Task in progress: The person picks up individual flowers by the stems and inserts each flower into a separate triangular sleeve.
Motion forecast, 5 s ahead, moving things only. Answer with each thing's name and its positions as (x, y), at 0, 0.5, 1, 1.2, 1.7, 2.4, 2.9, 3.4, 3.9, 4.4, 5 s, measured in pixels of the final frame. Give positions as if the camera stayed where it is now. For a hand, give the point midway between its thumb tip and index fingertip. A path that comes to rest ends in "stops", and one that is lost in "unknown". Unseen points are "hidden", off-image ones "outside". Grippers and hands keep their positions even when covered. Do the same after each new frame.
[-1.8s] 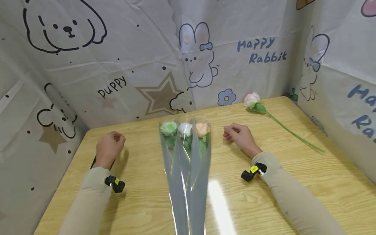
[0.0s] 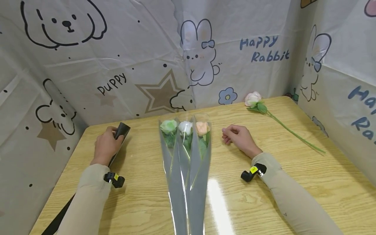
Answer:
black triangular flower sleeve: (109, 163) (119, 166) (138, 169) (127, 170) (154, 159) (162, 155) (163, 155) (162, 157) (162, 157) (161, 157) (161, 154)
left hand: (118, 132) (130, 125) (155, 126) (166, 126) (191, 128) (201, 137) (203, 139) (204, 138) (202, 136) (200, 134) (199, 134)
right hand: (217, 131) (217, 131) (217, 131) (217, 131) (216, 130) (208, 132) (207, 134) (208, 134) (210, 133) (212, 132) (214, 132)

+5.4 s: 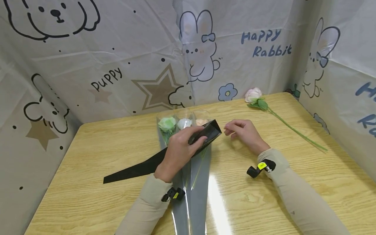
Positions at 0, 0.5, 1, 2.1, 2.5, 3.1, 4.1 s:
pale pink rose with green stem: (267, 108) (267, 108) (267, 108) (262, 109) (264, 111) (268, 91) (290, 83)
right hand: (220, 126) (237, 113) (265, 101) (254, 108) (255, 109) (258, 86) (287, 75)

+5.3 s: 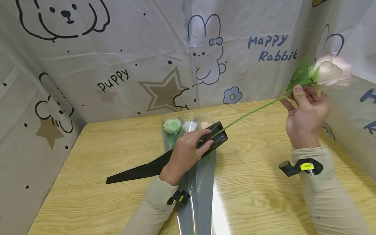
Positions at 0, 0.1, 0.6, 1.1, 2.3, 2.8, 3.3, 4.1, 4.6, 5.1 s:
black triangular flower sleeve: (165, 160) (165, 160) (166, 160) (166, 161) (164, 171) (165, 170) (165, 168) (168, 165) stops
pale pink rose with green stem: (295, 90) (289, 93) (265, 101) (257, 106) (230, 121) (227, 123) (226, 124) (225, 127) (224, 129) (223, 131)
right hand: (290, 87) (285, 88) (264, 94) (255, 97) (230, 113) (227, 114) (225, 117) (224, 118) (222, 123) (222, 129)

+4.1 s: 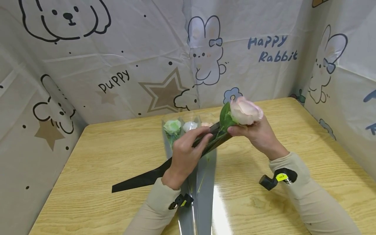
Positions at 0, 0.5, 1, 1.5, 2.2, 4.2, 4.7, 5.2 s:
black triangular flower sleeve: (167, 166) (169, 165) (168, 165) (165, 166) (164, 165) (164, 172) (162, 179) (159, 178)
pale pink rose with green stem: (225, 128) (224, 130) (223, 131) (224, 128) (222, 128) hidden hidden (220, 139)
right hand: (223, 119) (222, 124) (222, 129) (230, 125) (222, 124) unknown

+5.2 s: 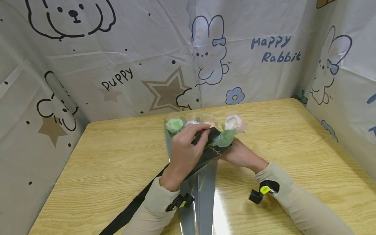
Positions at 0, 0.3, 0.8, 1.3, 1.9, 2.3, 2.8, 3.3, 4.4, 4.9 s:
pale pink rose with green stem: (222, 138) (219, 135) (218, 135) (216, 135) (212, 138) (210, 139) (206, 143) (202, 146) hidden (208, 150)
left hand: (205, 128) (199, 125) (198, 125) (196, 125) (199, 127) (200, 127) (200, 127) (201, 127) (208, 133) (207, 130)
right hand: (207, 147) (214, 141) (234, 115) (234, 114) (231, 118) (227, 124) (220, 130) (213, 135) (208, 146) (211, 140)

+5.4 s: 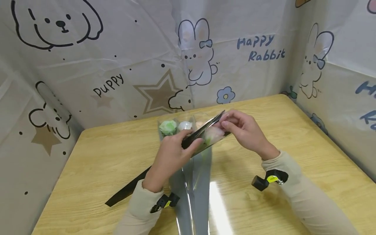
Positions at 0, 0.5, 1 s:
black triangular flower sleeve: (164, 162) (175, 167) hidden
pale pink rose with green stem: (204, 143) (199, 136) hidden
right hand: (216, 124) (228, 108) unknown

